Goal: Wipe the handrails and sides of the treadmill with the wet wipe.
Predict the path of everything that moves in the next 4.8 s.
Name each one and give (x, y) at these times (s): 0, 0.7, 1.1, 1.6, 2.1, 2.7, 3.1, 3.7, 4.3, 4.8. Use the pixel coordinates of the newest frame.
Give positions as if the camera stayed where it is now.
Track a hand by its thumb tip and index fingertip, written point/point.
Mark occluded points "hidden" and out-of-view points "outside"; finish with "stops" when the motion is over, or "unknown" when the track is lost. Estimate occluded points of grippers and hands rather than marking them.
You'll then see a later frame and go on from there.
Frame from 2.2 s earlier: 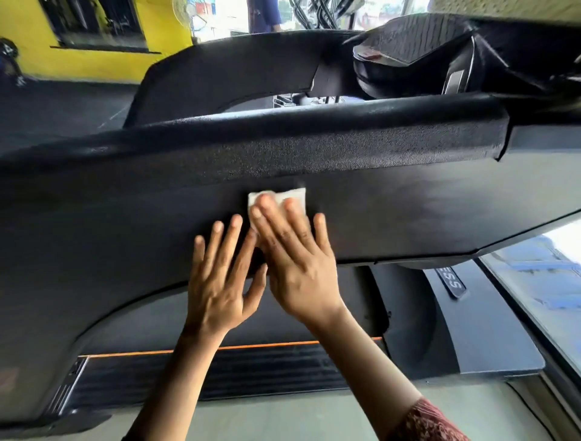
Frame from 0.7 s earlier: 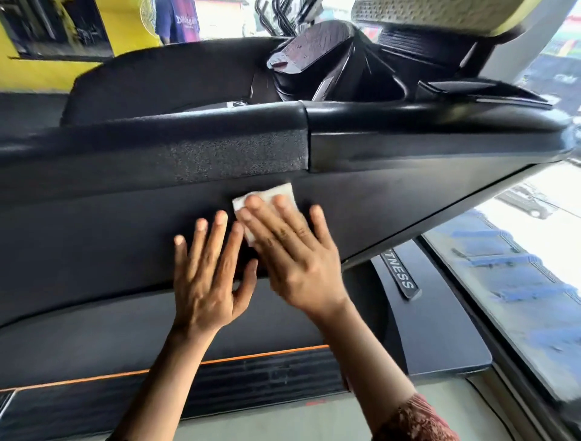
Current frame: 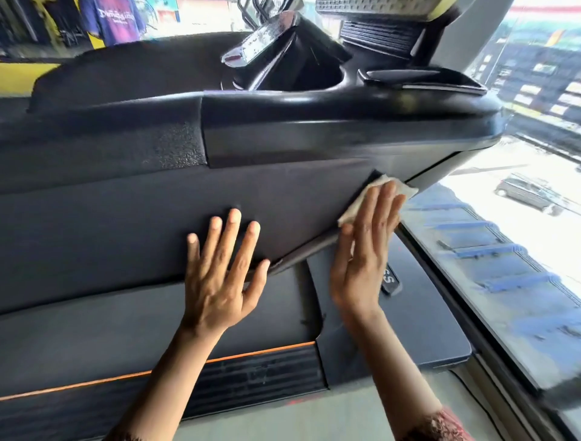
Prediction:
white wet wipe: (376, 195) (324, 247) (316, 202) (242, 254) (88, 283) (11, 279) (58, 231) (126, 249) (151, 200) (175, 210)
left hand: (264, 255)/(250, 218) (262, 258)/(251, 224) (250, 259)/(244, 227) (154, 298)/(139, 267) outside outside outside (66, 280)/(15, 246) (78, 276)/(31, 241) (45, 289)/outside
right hand: (354, 221)/(375, 188) (316, 258)/(344, 225) (311, 220)/(321, 183) (227, 278)/(221, 246) (65, 314)/(61, 285) outside (28, 262)/(31, 221) (134, 278)/(117, 246) (151, 219)/(157, 179) (156, 233)/(169, 196)

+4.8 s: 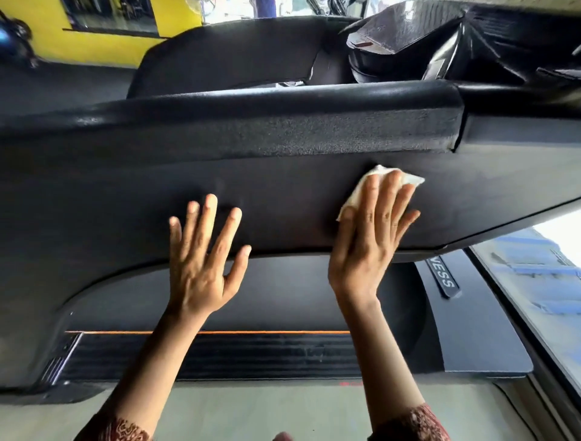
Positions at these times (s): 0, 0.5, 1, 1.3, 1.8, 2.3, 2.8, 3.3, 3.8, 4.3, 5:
white wet wipe: (380, 187) (206, 184) (164, 189) (117, 218) (182, 240) (179, 249) (105, 271) (97, 242) (90, 254) outside (25, 202)
left hand: (245, 242)/(234, 206) (151, 239)/(124, 202) (88, 250)/(52, 216) (89, 250)/(51, 216) (146, 262)/(118, 228) (144, 266)/(118, 234) (71, 287)/(34, 258) (25, 276)/outside (20, 266)/outside (14, 269)/outside (18, 278)/outside
right hand: (355, 206)/(376, 173) (183, 212)/(175, 171) (151, 207)/(157, 170) (117, 245)/(105, 213) (179, 263)/(165, 238) (179, 270)/(170, 249) (114, 288)/(93, 269) (73, 275)/(62, 247) (80, 275)/(70, 245) (12, 247)/outside (19, 227)/(15, 194)

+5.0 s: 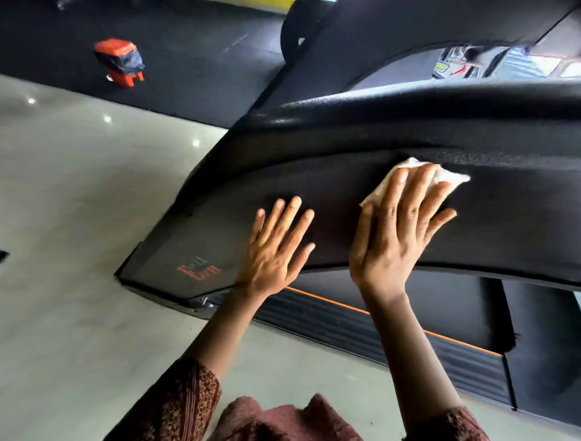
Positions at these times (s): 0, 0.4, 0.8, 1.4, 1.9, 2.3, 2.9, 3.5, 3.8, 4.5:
white wet wipe: (413, 179) (267, 198) (255, 232) (277, 260) (301, 256) (316, 261) (388, 248) (278, 225) (331, 190) (299, 196)
left hand: (310, 239)/(307, 205) (237, 245)/(234, 213) (196, 247)/(193, 218) (200, 238)/(198, 210) (213, 224)/(208, 193) (225, 224)/(219, 190) (258, 221)/(247, 183) (255, 222)/(244, 186) (244, 221)/(232, 186) (246, 233)/(237, 199)
right hand: (381, 202)/(412, 169) (251, 215)/(253, 184) (240, 239)/(252, 219) (263, 258)/(294, 263) (283, 245)/(315, 249) (292, 259)/(324, 257) (344, 251)/(381, 243) (277, 239)/(279, 213) (306, 203)/(330, 176) (300, 209)/(295, 180)

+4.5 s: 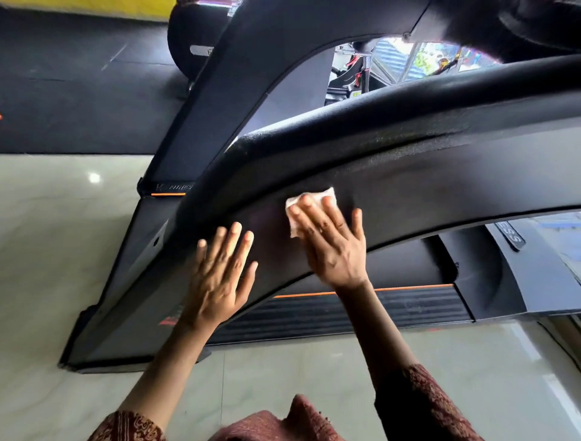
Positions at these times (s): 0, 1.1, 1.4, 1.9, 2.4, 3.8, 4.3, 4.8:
white wet wipe: (310, 206) (372, 238) (414, 228) (308, 252) (273, 223) (178, 211) (238, 167) (341, 134)
left hand: (258, 258)/(251, 227) (330, 259)/(322, 231) (327, 263)/(318, 235) (289, 260)/(272, 231) (263, 260)/(251, 231) (170, 251)/(161, 228) (201, 210)/(196, 180) (294, 167)/(281, 126)
right hand: (312, 218)/(304, 191) (374, 254)/(367, 236) (389, 250)/(388, 229) (314, 271)/(302, 251) (291, 245)/(272, 221) (177, 233)/(178, 214) (230, 183)/(224, 153) (332, 151)/(334, 110)

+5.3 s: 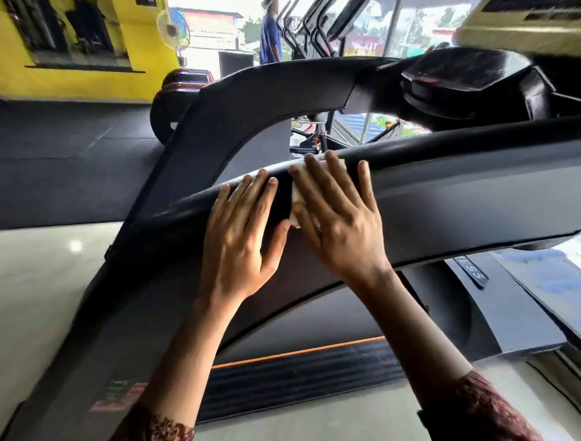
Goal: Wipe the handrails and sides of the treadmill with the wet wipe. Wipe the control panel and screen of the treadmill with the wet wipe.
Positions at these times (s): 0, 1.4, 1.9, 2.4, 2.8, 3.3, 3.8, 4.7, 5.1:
white wet wipe: (316, 186) outside outside outside outside (314, 371) outside outside outside
left hand: (279, 212)/(266, 177) (575, 146)/(554, 123) outside outside outside/(571, 197) outside unknown
right hand: (300, 197)/(302, 164) outside outside outside outside (318, 382)/(284, 386) outside outside outside

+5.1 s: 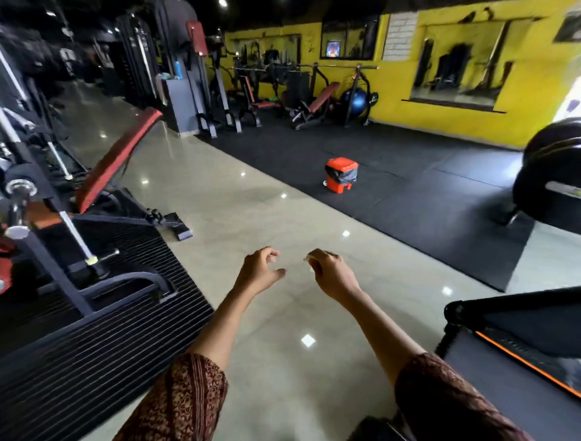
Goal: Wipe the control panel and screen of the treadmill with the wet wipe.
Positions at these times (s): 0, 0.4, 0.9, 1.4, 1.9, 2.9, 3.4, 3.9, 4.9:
white wet wipe: (310, 259) (368, 200) (508, 208) outside outside outside hidden hidden hidden
left hand: (287, 269)/(279, 254) (345, 206)/(341, 196) (479, 205)/(484, 198) outside outside outside unknown
right hand: (318, 257)/(310, 255) (375, 199)/(369, 199) (508, 208)/(504, 213) outside outside outside unknown

